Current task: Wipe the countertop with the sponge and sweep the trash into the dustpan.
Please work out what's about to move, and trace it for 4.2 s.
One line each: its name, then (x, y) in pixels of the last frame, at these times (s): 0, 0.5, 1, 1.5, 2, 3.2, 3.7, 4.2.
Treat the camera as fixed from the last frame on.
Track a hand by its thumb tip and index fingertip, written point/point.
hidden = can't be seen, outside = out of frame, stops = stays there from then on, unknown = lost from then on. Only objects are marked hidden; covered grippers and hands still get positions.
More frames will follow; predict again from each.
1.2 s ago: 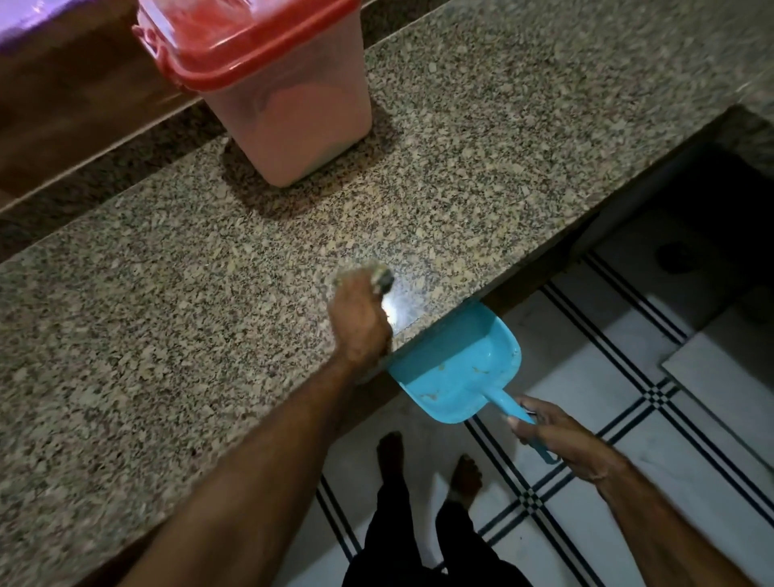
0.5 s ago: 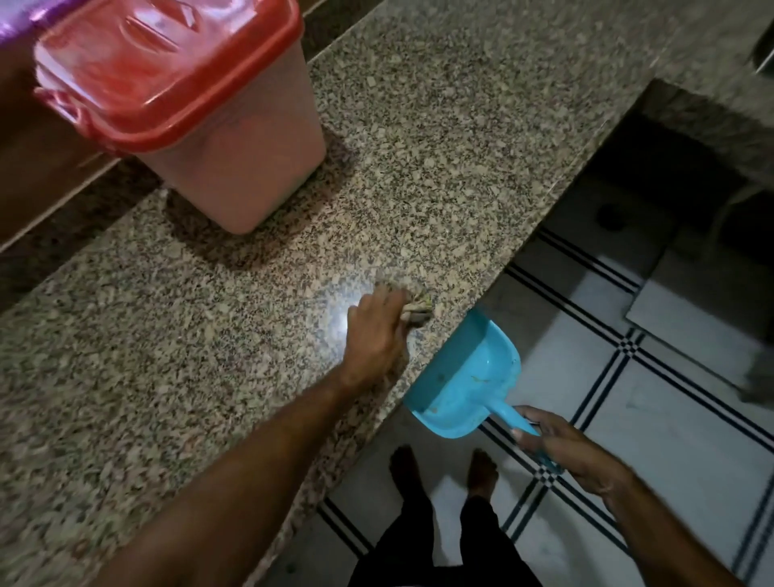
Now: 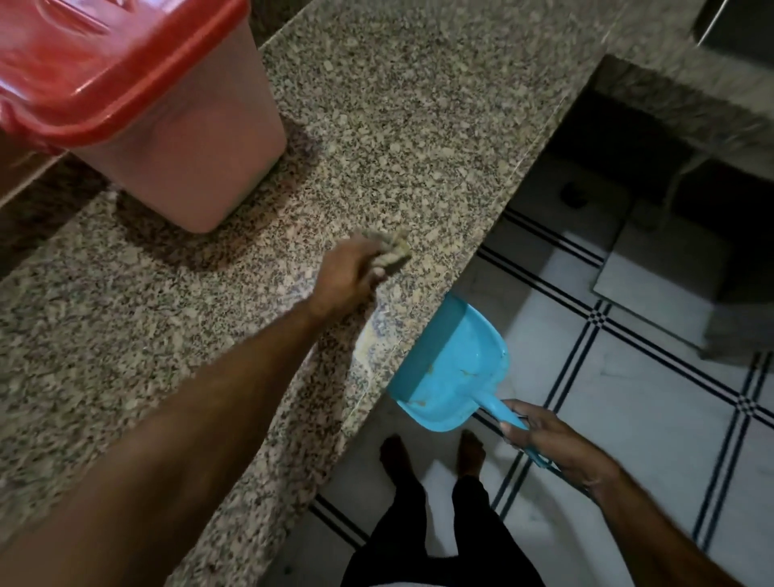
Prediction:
blue plastic dustpan: (455, 367) (432, 391) (433, 399) (419, 421) (419, 420) (423, 428) (425, 420) (409, 427)
yellow-green sponge cloth: (385, 251) (359, 347) (377, 360) (379, 364) (383, 383) (377, 360) (394, 385) (379, 371)
left hand: (390, 257)/(392, 255) (350, 352)/(361, 345) (367, 373)/(368, 370) (374, 373)/(371, 374) (385, 393)/(379, 394) (381, 378)/(367, 370) (407, 396)/(395, 406) (400, 383)/(372, 374)
right hand: (499, 427)/(489, 413) (486, 442)/(476, 429) (506, 431)/(492, 420) (480, 437)/(465, 428) (478, 439)/(461, 428) (492, 447)/(480, 438) (483, 450)/(469, 440) (476, 444)/(461, 432)

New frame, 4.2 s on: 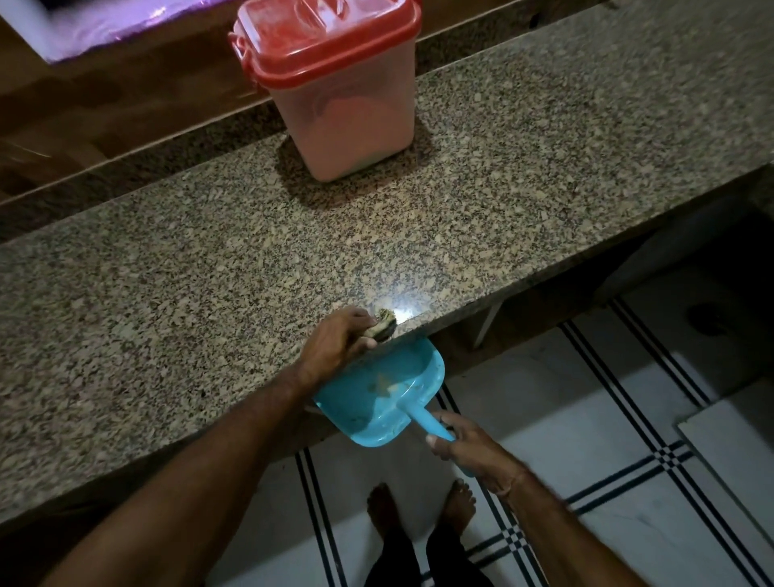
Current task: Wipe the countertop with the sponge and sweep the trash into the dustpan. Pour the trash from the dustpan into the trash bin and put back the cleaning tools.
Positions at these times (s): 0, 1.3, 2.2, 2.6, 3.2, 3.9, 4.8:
blue plastic dustpan: (383, 392) (386, 397) outside outside outside outside outside
yellow-green sponge cloth: (377, 326) (369, 338) outside outside outside outside outside
left hand: (385, 339)/(374, 329) (373, 345)/(365, 346) outside outside outside outside outside
right hand: (429, 439)/(423, 424) (418, 447)/(413, 431) outside outside outside outside outside

